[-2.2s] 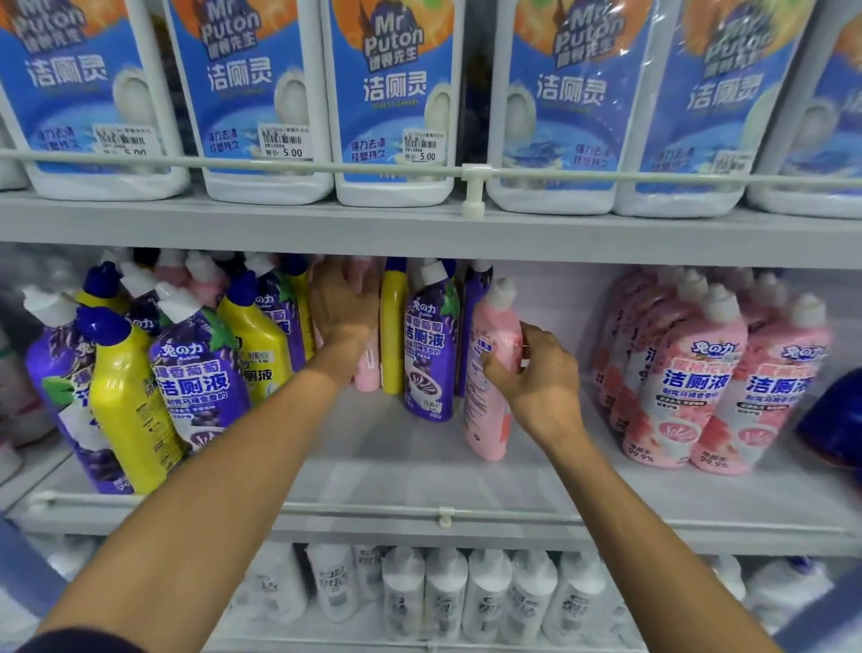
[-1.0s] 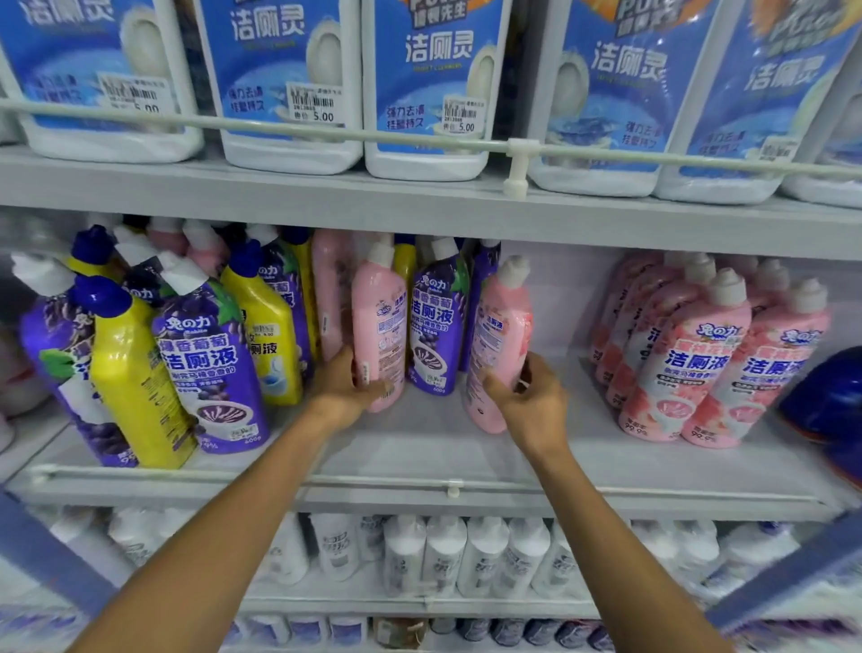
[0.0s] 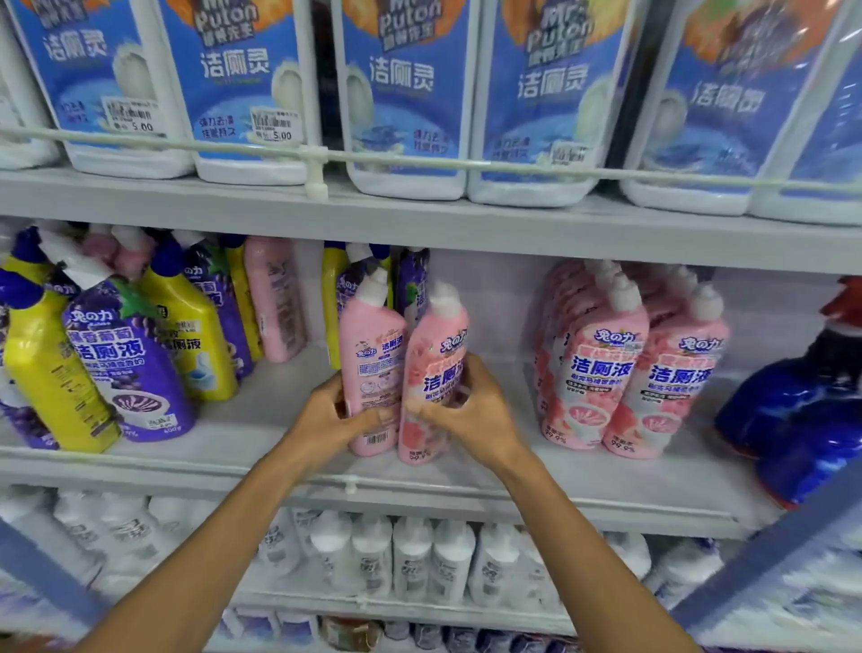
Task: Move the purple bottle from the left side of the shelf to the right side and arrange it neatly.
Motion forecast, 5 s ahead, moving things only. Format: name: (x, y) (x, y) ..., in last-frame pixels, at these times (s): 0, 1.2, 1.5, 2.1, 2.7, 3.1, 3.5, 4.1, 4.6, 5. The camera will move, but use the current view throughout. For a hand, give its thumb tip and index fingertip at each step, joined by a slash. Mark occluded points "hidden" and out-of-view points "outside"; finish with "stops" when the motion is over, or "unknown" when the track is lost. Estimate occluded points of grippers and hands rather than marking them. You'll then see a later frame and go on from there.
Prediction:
pink toilet cleaner bottle: (432, 377) (557, 399) (664, 414) (680, 403) (669, 399) (667, 397) (666, 398) (679, 399) (675, 413) (675, 413)
pink toilet cleaner bottle: (372, 366) (488, 384) (581, 397) (614, 394) (608, 393) (611, 392) (610, 393) (614, 392) (595, 411) (595, 411)
left hand: (390, 417)/(381, 379) (506, 449)/(483, 393) (600, 464)/(565, 409) (635, 454)/(594, 414) (628, 446)/(596, 412) (633, 443)/(599, 410) (629, 444)/(597, 410) (614, 425)/(597, 410) (439, 418)/(459, 416) (212, 416)/(262, 413)
right hand: (406, 407)/(437, 361) (550, 445)/(570, 407) (653, 458)/(673, 425) (679, 442)/(698, 418) (673, 439)/(684, 416) (674, 435)/(686, 412) (670, 434)/(683, 414) (720, 423)/(692, 412) (740, 477)/(681, 449) (481, 445)/(461, 421)

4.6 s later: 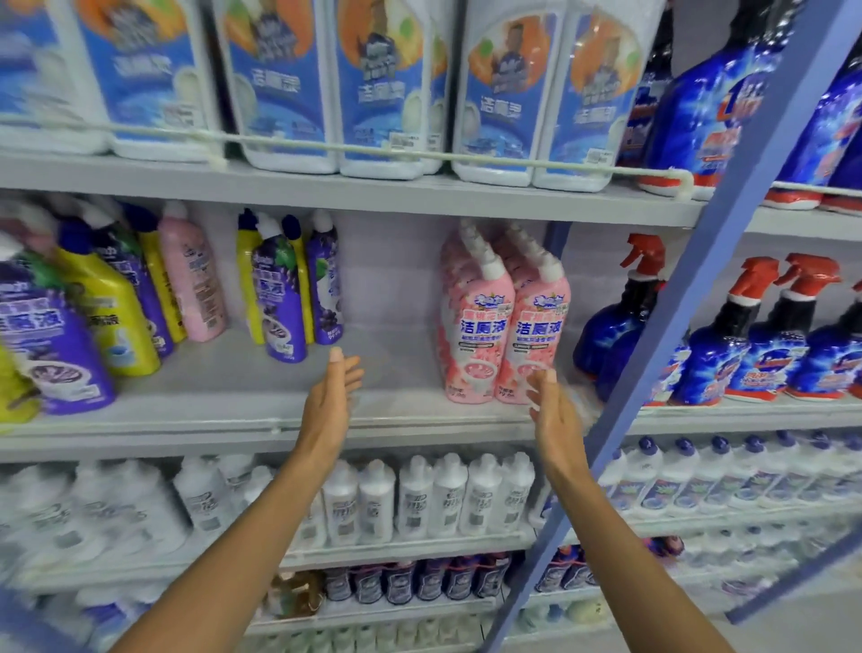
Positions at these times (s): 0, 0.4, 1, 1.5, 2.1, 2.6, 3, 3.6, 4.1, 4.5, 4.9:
pink toilet cleaner bottle: (191, 273) (191, 273) (191, 273) (185, 284) (260, 323) (277, 326) stops
pink toilet cleaner bottle: hidden hidden outside outside outside outside outside outside outside outside (10, 286)
purple toilet cleaner bottle: (47, 330) (47, 330) (47, 330) (45, 316) (111, 314) (221, 290) (237, 287) stops
yellow toilet cleaner bottle: (108, 304) (108, 304) (108, 304) (108, 304) (108, 304) (108, 304) (108, 304) (157, 306) (193, 283) stops
left hand: (334, 349)/(358, 358) (133, 360)/(181, 365) outside (43, 279)/outside (106, 300)/(48, 264) (222, 269)/(182, 241) (140, 267)/(112, 237) (166, 307)/(136, 305) (200, 285)/(166, 284) (58, 230)/(51, 229) (67, 220)/(53, 215)
right hand: (548, 369)/(524, 365) (364, 361)/(359, 360) (181, 244)/(174, 260) (146, 238)/(178, 236) (221, 288)/(232, 278) (236, 296)/(256, 274) stops

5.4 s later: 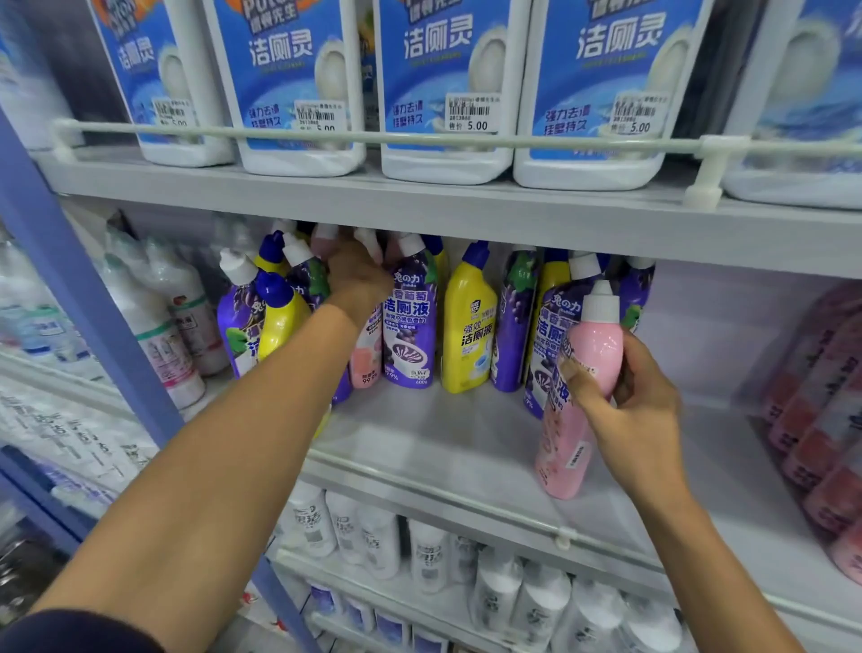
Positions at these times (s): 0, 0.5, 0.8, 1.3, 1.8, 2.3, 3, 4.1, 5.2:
pink toilet cleaner bottle: (580, 394) (577, 393) (577, 392) (658, 413) (732, 424) (743, 431) (759, 381) (756, 350) (758, 325)
pink toilet cleaner bottle: (366, 316) (372, 317) (411, 350) (580, 384) (619, 391) (724, 371) (681, 368) (649, 371) (776, 417)
left hand: (376, 265)/(361, 256) (388, 308)/(366, 301) (434, 362)/(404, 343) (574, 426)/(565, 391) (613, 442)/(600, 396) (711, 410)/(685, 378) (662, 412)/(649, 381) (639, 422)/(627, 390) (759, 474)/(718, 421)
right hand: (568, 363)/(588, 337) (566, 364)/(587, 336) (552, 386)/(579, 350) (622, 441)/(636, 414) (714, 468)/(749, 433) (680, 451)/(778, 427) (716, 397)/(785, 385) (701, 366)/(768, 377) (816, 427)/(795, 412)

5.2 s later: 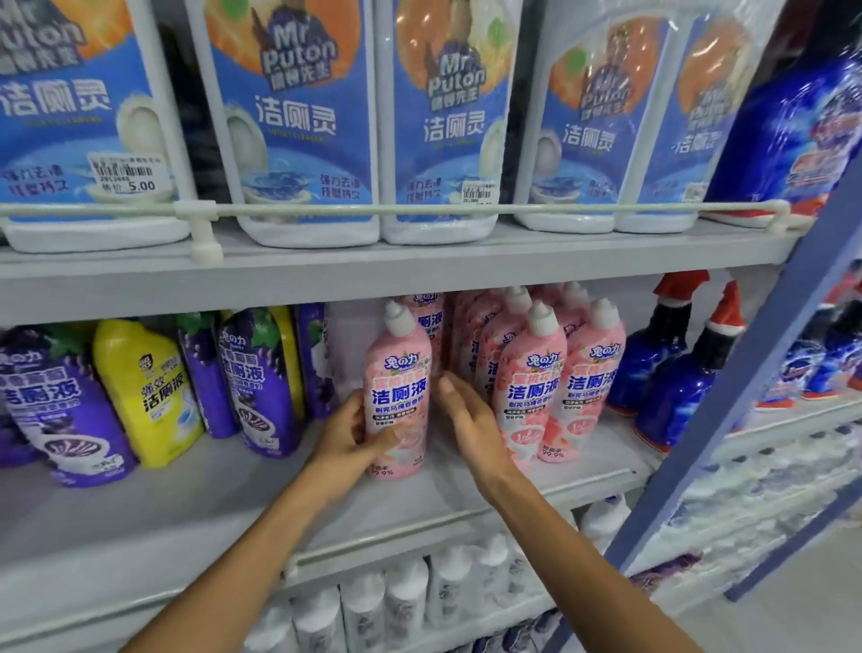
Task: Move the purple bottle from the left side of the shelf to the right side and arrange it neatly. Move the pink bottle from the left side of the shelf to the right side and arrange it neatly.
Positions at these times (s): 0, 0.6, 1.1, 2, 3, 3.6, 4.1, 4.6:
pink toilet cleaner bottle: (397, 392) (432, 393) (436, 377) (427, 349) (428, 337) (422, 346) stops
purple toilet cleaner bottle: (65, 404) (65, 404) (65, 404) (65, 404) (65, 404) (65, 404) (22, 408) (49, 407)
left hand: (413, 433)/(392, 400) (405, 438)/(385, 408) (300, 446)/(288, 425) (194, 456)/(179, 431) (207, 464)/(182, 433) outside outside outside
right hand: (439, 383)/(433, 374) (417, 409)/(438, 385) (398, 404)/(447, 376) (387, 363)/(426, 364) (408, 362)/(440, 354) (247, 432)/(237, 417) outside outside/(30, 344)

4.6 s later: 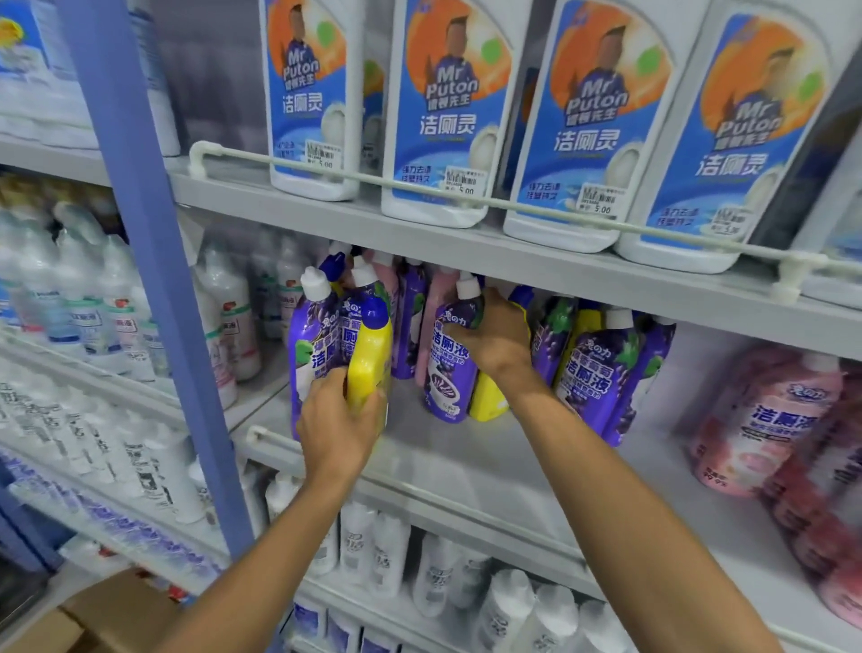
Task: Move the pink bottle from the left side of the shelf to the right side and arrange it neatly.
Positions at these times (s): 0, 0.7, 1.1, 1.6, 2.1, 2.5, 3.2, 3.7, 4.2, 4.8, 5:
purple toilet cleaner bottle: (454, 350) (570, 395) (567, 385) (567, 382) (565, 383) (566, 384) (566, 388) (565, 387) (565, 384) (578, 387) (576, 386)
yellow toilet cleaner bottle: (368, 361) (529, 373) stops
purple toilet cleaner bottle: (314, 347) (314, 347) (314, 347) (314, 347) (321, 358) (406, 374) (507, 362) stops
purple toilet cleaner bottle: (362, 310) (362, 310) (362, 310) (362, 310) (362, 310) (362, 310) (362, 310) (367, 339) (439, 364) (476, 371) (476, 373)
left hand: (378, 392)/(360, 391) (535, 386)/(515, 387) (533, 382)/(519, 378) (474, 367)/(458, 344) (339, 363)/(318, 349) (422, 379)/(403, 368) (454, 332)/(438, 328) (380, 308)/(366, 296) (458, 356)/(435, 332) (491, 362)/(476, 337) (487, 366)/(477, 337)
right hand: (445, 327)/(474, 307) (568, 370)/(617, 345) (563, 363)/(602, 348) (564, 365)/(604, 353) (562, 365)/(602, 353) (563, 364)/(600, 353) (565, 364)/(601, 351) (563, 364)/(598, 353) (562, 362)/(601, 352) (571, 365)/(606, 359) (570, 363)/(604, 355)

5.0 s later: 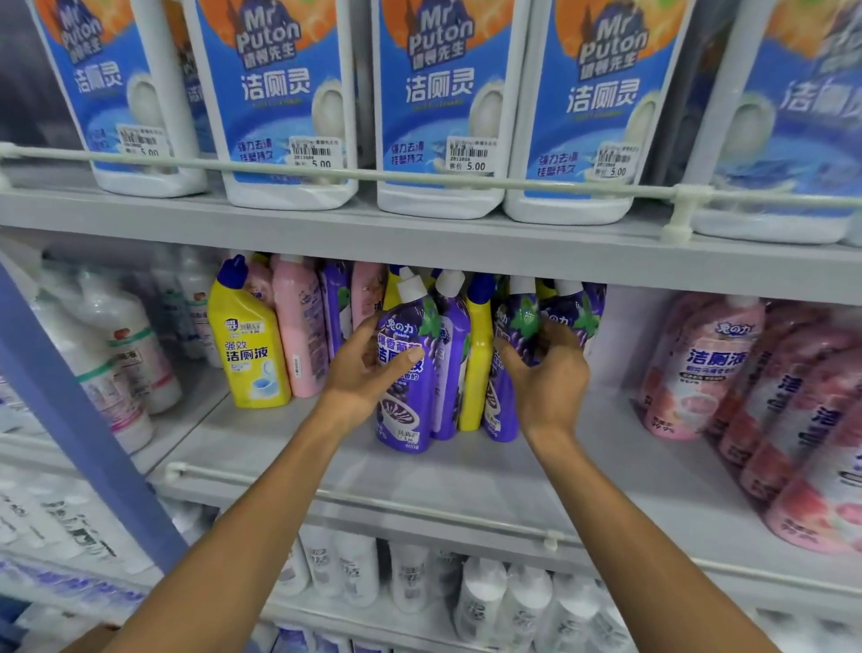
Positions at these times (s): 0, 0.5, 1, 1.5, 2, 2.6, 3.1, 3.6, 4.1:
pink toilet cleaner bottle: (299, 324) (299, 324) (299, 324) (287, 323) (295, 325) (299, 340) (311, 338) (321, 337) (330, 358)
pink toilet cleaner bottle: (259, 283) (259, 283) (259, 283) (259, 283) (240, 289) (236, 301) (236, 300) (213, 332) (208, 353)
yellow toilet cleaner bottle: (248, 335) (248, 335) (248, 335) (248, 335) (248, 335) (248, 335) (265, 342) (269, 344) (278, 350)
left hand: (413, 355)/(400, 325) (357, 340)/(362, 322) (136, 316)/(187, 322) (202, 286)/(217, 299) (238, 250)/(240, 257) (243, 274)/(243, 286) (239, 281)/(241, 299) (210, 305)/(201, 325) (222, 358)/(198, 348)
right hand: (499, 338)/(533, 324) (498, 357)/(518, 345) (356, 327)/(351, 318) (265, 265)/(290, 267) (270, 268)/(304, 270) (280, 291)/(295, 296) (264, 308)/(316, 284) (288, 312)/(332, 294) (280, 372)/(325, 357)

